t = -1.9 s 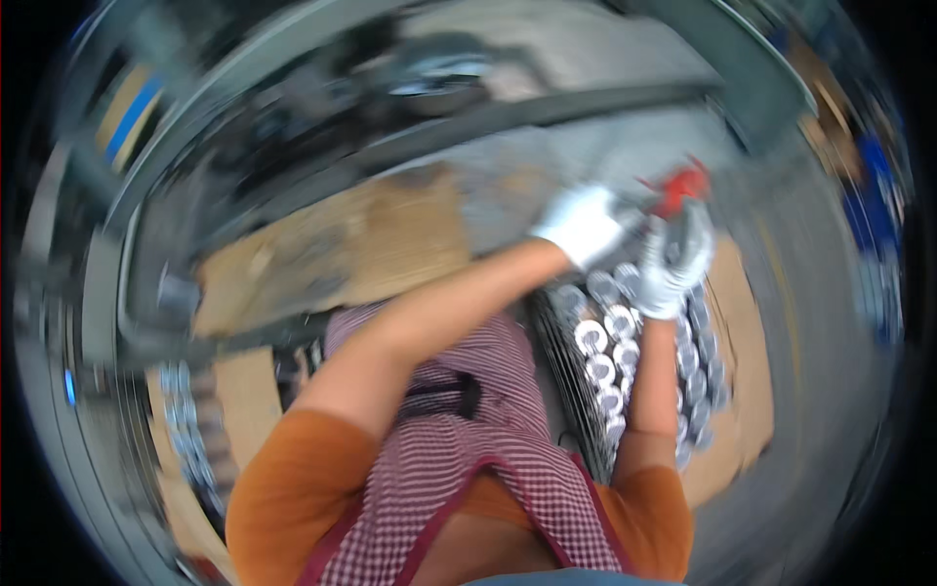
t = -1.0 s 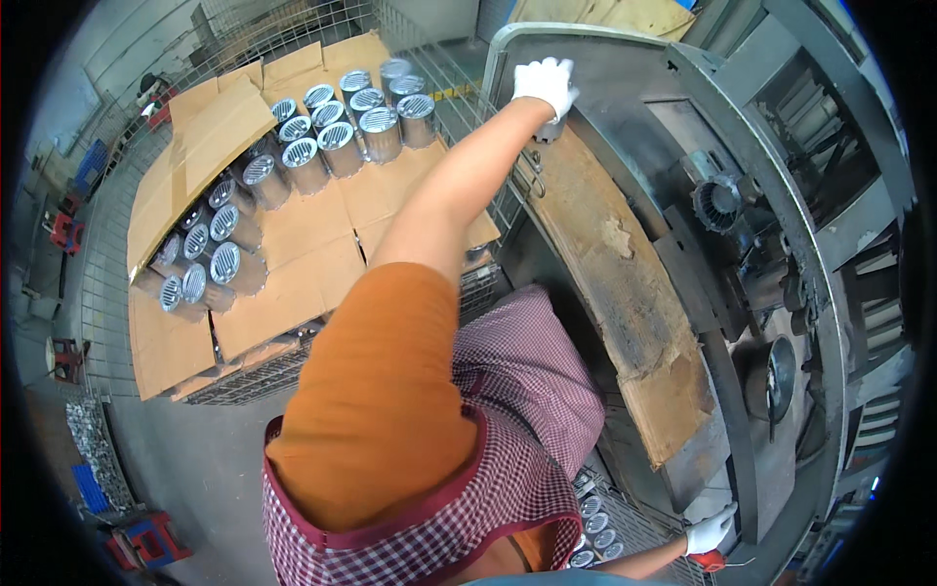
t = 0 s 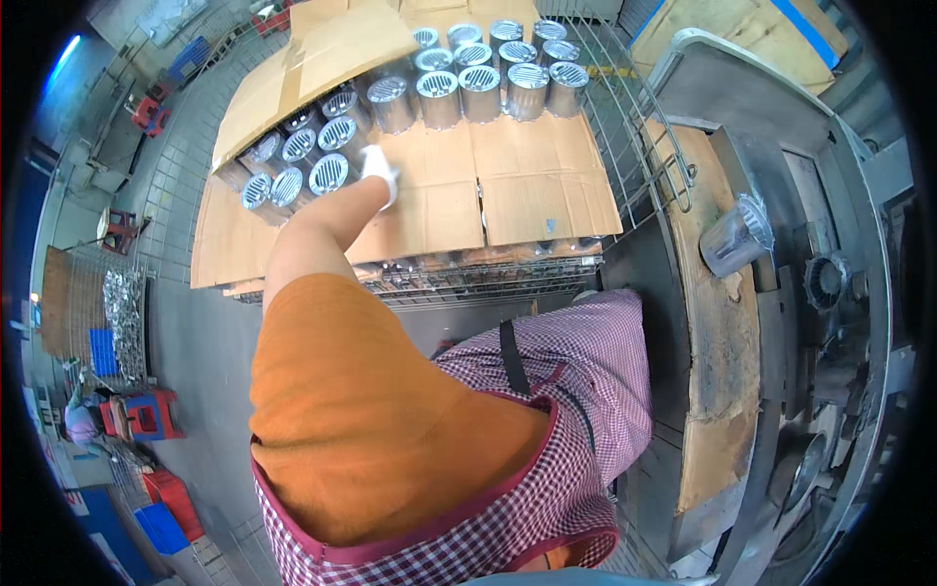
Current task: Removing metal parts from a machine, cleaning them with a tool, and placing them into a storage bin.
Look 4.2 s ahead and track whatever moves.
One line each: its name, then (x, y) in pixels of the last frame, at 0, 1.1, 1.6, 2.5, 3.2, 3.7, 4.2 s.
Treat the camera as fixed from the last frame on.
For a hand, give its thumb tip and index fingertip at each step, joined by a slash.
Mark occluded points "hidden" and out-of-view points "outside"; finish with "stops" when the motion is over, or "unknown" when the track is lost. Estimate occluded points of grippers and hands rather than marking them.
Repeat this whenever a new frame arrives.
ribbed metal cup: (335, 177) (738, 123) (710, 142) stops
left hand: (404, 144)/(403, 147) (752, 142)/(728, 111) (770, 245)/(782, 216) (755, 319)/(769, 293) (751, 307)/(764, 285) (747, 313)/(757, 289) (745, 317)/(753, 296)
right hand: (715, 578)/(715, 578) (701, 584)/outside (701, 581)/outside (715, 573)/(703, 567) (716, 571)/(703, 566) (715, 573)/(699, 568) (715, 567)/(707, 564)

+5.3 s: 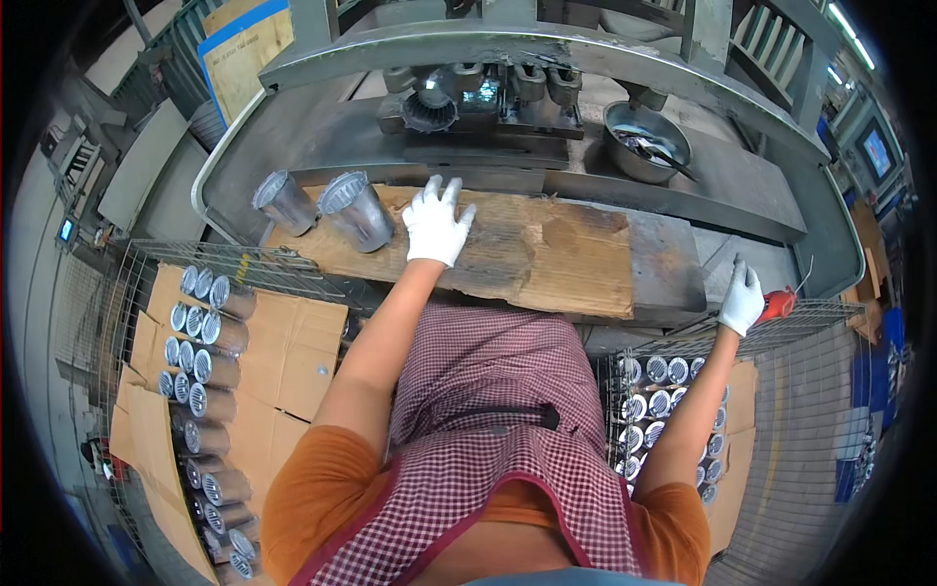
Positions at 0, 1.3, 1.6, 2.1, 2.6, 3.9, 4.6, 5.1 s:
ribbed metal cup: (357, 211) (357, 211) (357, 211) (357, 211) (357, 211) (363, 190) (383, 110) (383, 107)
ribbed metal cup: (536, 105) (536, 105) (536, 105) (550, 92) (517, 218) stops
ribbed metal cup: (430, 107) (430, 107) (430, 107) (430, 107) (422, 92) (494, 96) stops
left hand: (469, 202)/(451, 185) (481, 222)/(471, 206) (482, 217)/(473, 205) (478, 213)/(468, 198) (451, 102)/(437, 111) (337, 165)/(349, 166) (424, 120)/(398, 112) (527, 238)/(503, 184)
right hand: (738, 259)/(738, 266) (740, 258)/(742, 271) (726, 253)/(736, 250) (547, 80)/(561, 78) (511, 230)/(516, 224) (558, 143)/(570, 143) (763, 294)/(783, 290) (763, 287)/(774, 294)

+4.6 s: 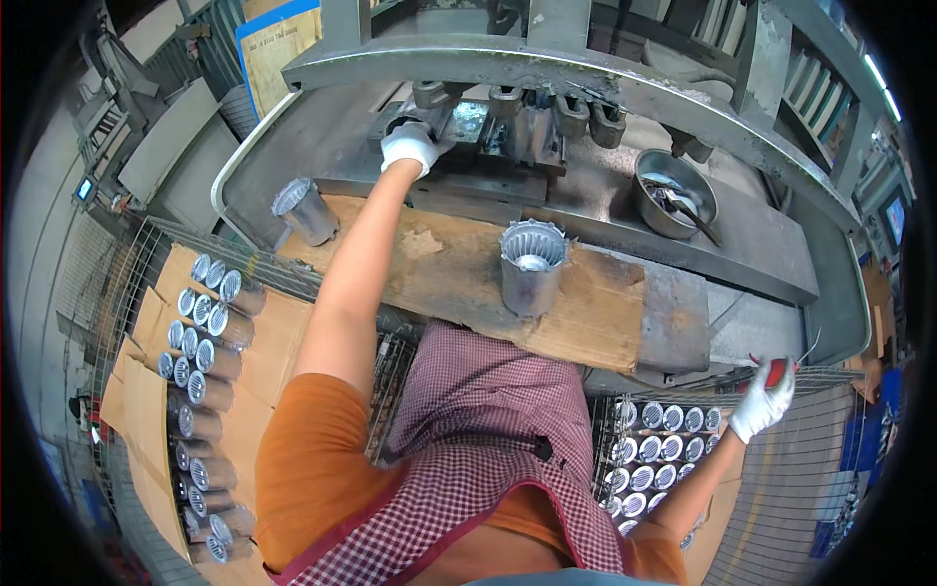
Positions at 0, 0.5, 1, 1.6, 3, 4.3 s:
red air blow gun: (775, 374) (788, 361) (640, 365) hidden (803, 342) (779, 370)
ribbed metal cup: (531, 268) (533, 262) (599, 288) (581, 283) (525, 259) (531, 263)
dark-handled brush: (693, 218) (693, 218) (693, 218) (693, 218) (693, 218) (616, 165)
left hand: (455, 144)/(429, 131) (543, 281)/(526, 223) (608, 313)/(623, 283) (587, 315)/(593, 278) (529, 267)/(510, 218) (459, 248)/(447, 238)
right hand: (767, 360)/(787, 357) (768, 351)/(778, 357) (625, 365)/(644, 348) unknown

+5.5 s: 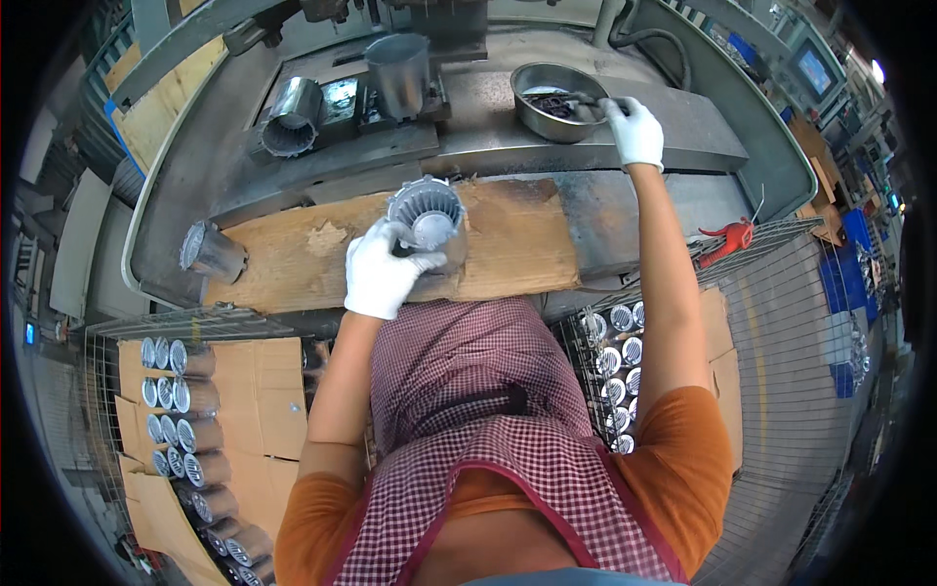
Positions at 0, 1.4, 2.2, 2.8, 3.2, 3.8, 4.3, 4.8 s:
ribbed metal cup: (429, 231) (717, 334) (688, 306) (692, 308) (705, 333) (698, 342) (707, 332) (707, 332)
left hand: (438, 259)/(410, 240) (681, 249)/(673, 228) (634, 255)/(669, 204) (647, 265)/(644, 229) (642, 251)/(630, 222) (618, 219)/(611, 202) (645, 234)/(639, 214) (658, 240)/(658, 228)
right hand: (602, 102)/(611, 105) (718, 329)/(726, 342) (680, 303)/(691, 306) (693, 309)/(695, 314) (706, 334)/(707, 341) (693, 343)/(698, 349) (679, 321)/(689, 324) (675, 233)/(690, 213)

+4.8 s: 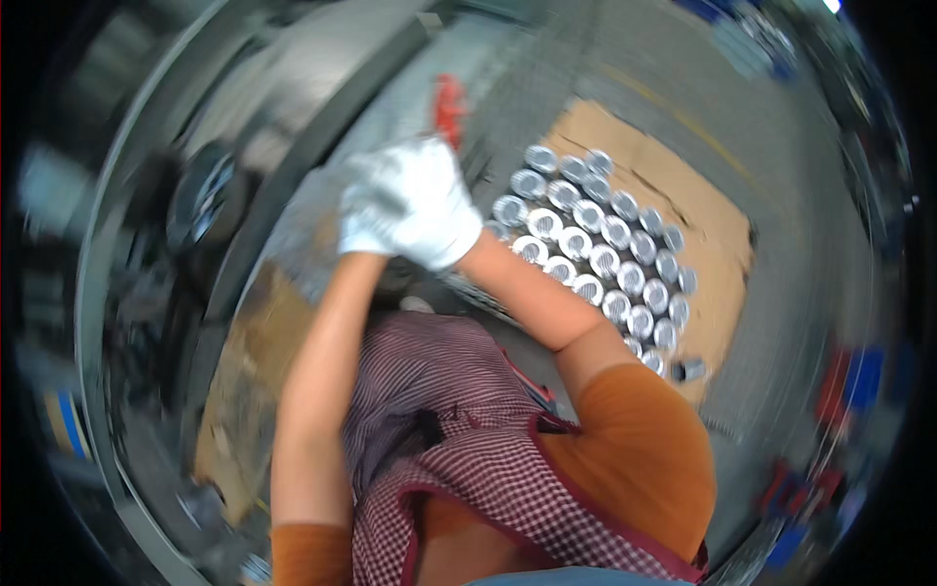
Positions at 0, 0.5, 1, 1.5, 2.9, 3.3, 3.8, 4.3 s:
ribbed metal cup: (201, 505) (201, 505) (212, 482) (208, 452) stops
ribbed metal cup: hidden outside outside outside (324, 584) (192, 515) (199, 497) (199, 497)
left hand: (408, 186)/(403, 170) (238, 392)/(237, 386) (192, 464)/(194, 468) (270, 561)/(271, 564) outside (163, 500)/(172, 507) (185, 445)/(180, 441) (203, 453)/(199, 452)
right hand: (362, 213)/(361, 168) (380, 130)/(404, 116) (374, 109)/(402, 94) (399, 73)/(419, 70) (375, 105)/(403, 88) (373, 112)/(402, 97) (404, 113)/(428, 101) (334, 147)/(362, 151)

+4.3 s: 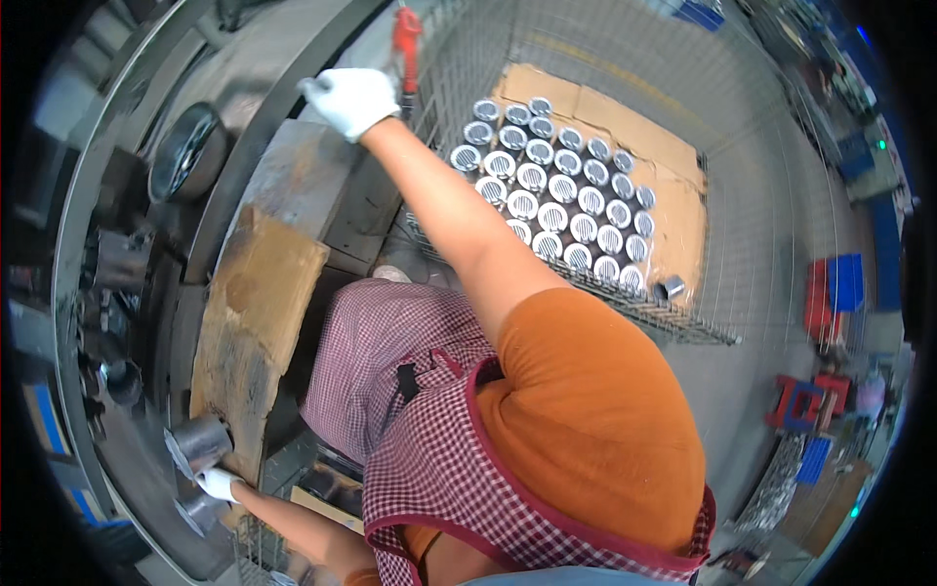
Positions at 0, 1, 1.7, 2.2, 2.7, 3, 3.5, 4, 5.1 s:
ribbed metal cup: (117, 379) (117, 379) (117, 379) (117, 379) (117, 379) (117, 379) (117, 356) (105, 317) (118, 292)
ribbed metal cup: (120, 261) (120, 261) (120, 261) (120, 261) (120, 261) (120, 261) (133, 283) (210, 337) (207, 339)
left hand: (198, 467)/(194, 468) (203, 465)/(203, 464) (195, 468)/(200, 467) (196, 466)/(199, 465) (196, 468)/(198, 465) (159, 470)/(155, 467) (128, 331)/(133, 345) (120, 313)/(113, 318) (178, 439)/(181, 437)
right hand: (304, 89)/(326, 98) (346, 79)/(361, 72) (338, 68)/(364, 72) (339, 67)/(364, 68) (338, 73)/(354, 64) (190, 212)/(180, 206) (125, 285)/(128, 265) (181, 327)/(180, 291) (147, 319)/(123, 259)

